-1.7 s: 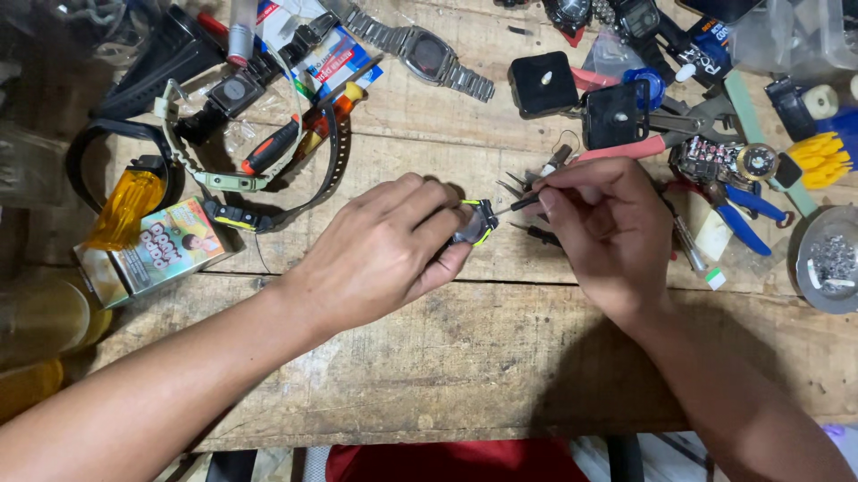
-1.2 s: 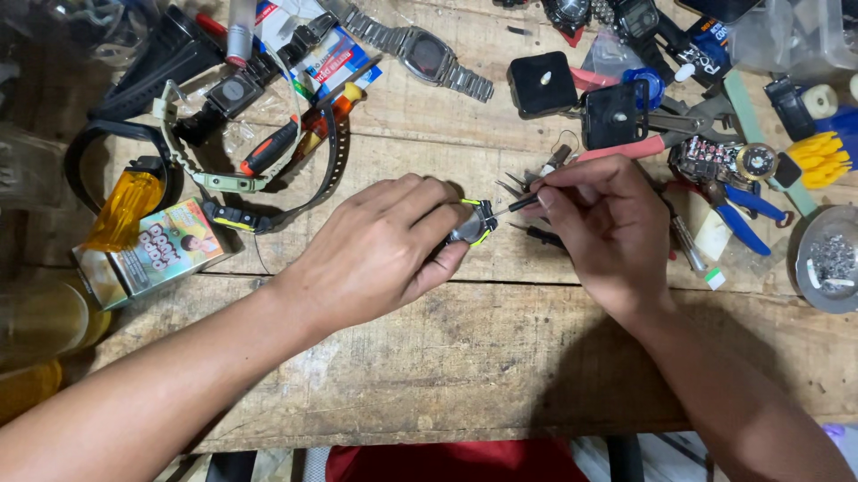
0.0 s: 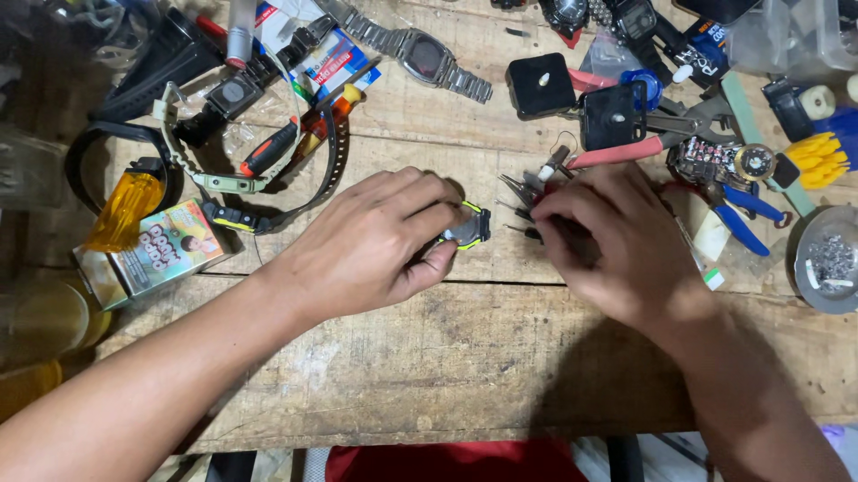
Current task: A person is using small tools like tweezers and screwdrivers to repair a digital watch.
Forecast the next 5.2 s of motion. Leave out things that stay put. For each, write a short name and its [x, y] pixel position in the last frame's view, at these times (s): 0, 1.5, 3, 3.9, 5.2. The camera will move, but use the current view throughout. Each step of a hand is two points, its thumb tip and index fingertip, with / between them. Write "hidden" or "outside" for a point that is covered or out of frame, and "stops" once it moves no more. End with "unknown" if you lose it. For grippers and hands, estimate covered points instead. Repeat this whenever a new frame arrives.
round metal watch back cover: [463, 228] [462, 227] [462, 228] [468, 228] [443, 170]
small black precision screwdriver: [523, 214] [495, 228] hidden hidden [548, 211]
left hand: [455, 242]/[459, 225] [453, 243]/[461, 224] [453, 244]/[465, 222] [459, 244]/[465, 230] [443, 192]/[442, 169]
right hand: [541, 223]/[541, 211] [506, 236]/[499, 223] [503, 235]/[497, 226] [509, 235]/[497, 229] [532, 217]/[526, 196]

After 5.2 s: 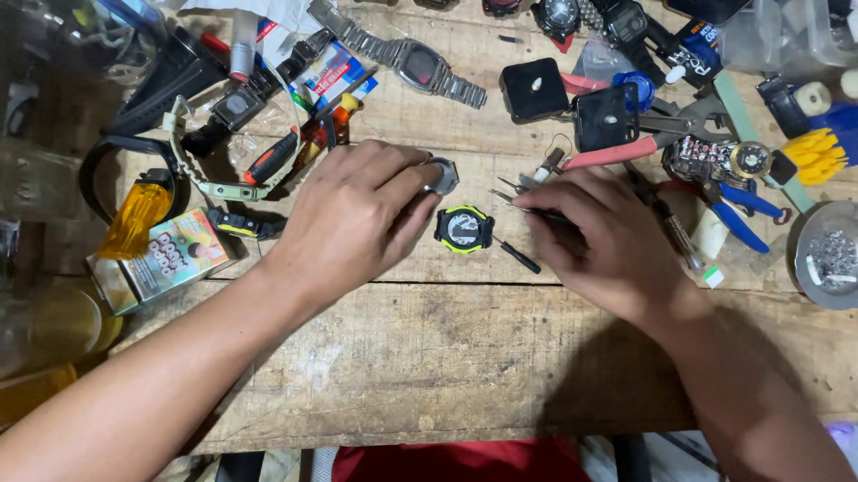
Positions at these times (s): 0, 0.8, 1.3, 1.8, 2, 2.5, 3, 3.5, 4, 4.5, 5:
left hand: [439, 196]/[438, 175] [440, 197]/[446, 164] [464, 211]/[476, 153] [469, 232]/[485, 179] [471, 241]/[488, 195] [479, 250]/[501, 181] [472, 244]/[506, 181] [473, 262]/[493, 177] [471, 260]/[476, 203] [477, 249]/[494, 216] [472, 253]/[483, 237]
right hand: [527, 220]/[520, 199] [529, 227]/[528, 223] [515, 200]/[515, 190] [520, 199]/[517, 196] [521, 200]/[518, 197] [520, 198]/[514, 197] [518, 200]/[514, 193] [525, 202]/[521, 195] [510, 224]/[508, 215] [497, 232]/[504, 208] [493, 245]/[503, 232]

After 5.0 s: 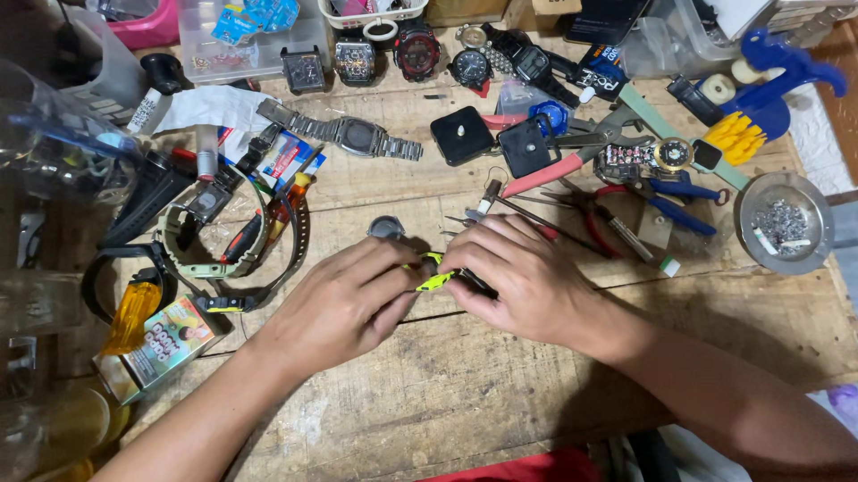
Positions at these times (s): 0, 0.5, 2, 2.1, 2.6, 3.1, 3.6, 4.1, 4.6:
left hand: [418, 292]/[427, 277] [420, 291]/[430, 254] [421, 275]/[418, 241] [421, 275]/[418, 242] [424, 284]/[425, 248] [424, 304]/[424, 254] [423, 303]/[422, 256] [424, 306]/[421, 262] [425, 306]/[425, 266]

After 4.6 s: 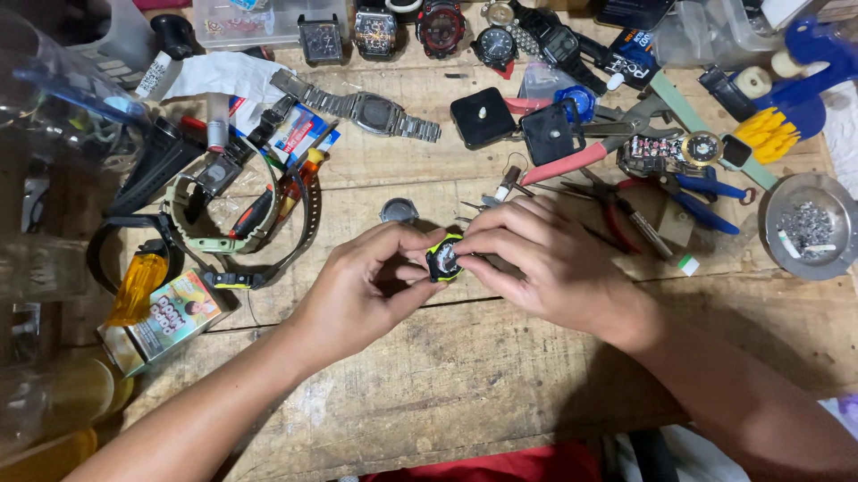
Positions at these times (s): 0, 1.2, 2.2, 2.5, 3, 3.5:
black and neon-yellow watch case: [444, 257] [445, 261] [440, 258] [410, 251] [401, 256] [407, 269]
white digital watch module: [448, 257] [449, 260] [452, 253] [467, 249] [480, 254] [441, 266]
left hand: [438, 292]/[440, 251] [437, 296]/[441, 252] [435, 288]/[434, 236] [405, 280]/[409, 227] [398, 285]/[393, 242] [436, 294]/[429, 253]
right hand: [465, 262]/[465, 252] [461, 262]/[467, 257] [470, 249]/[474, 248] [483, 254]/[483, 246] [497, 254]/[493, 259] [453, 261]/[465, 266]

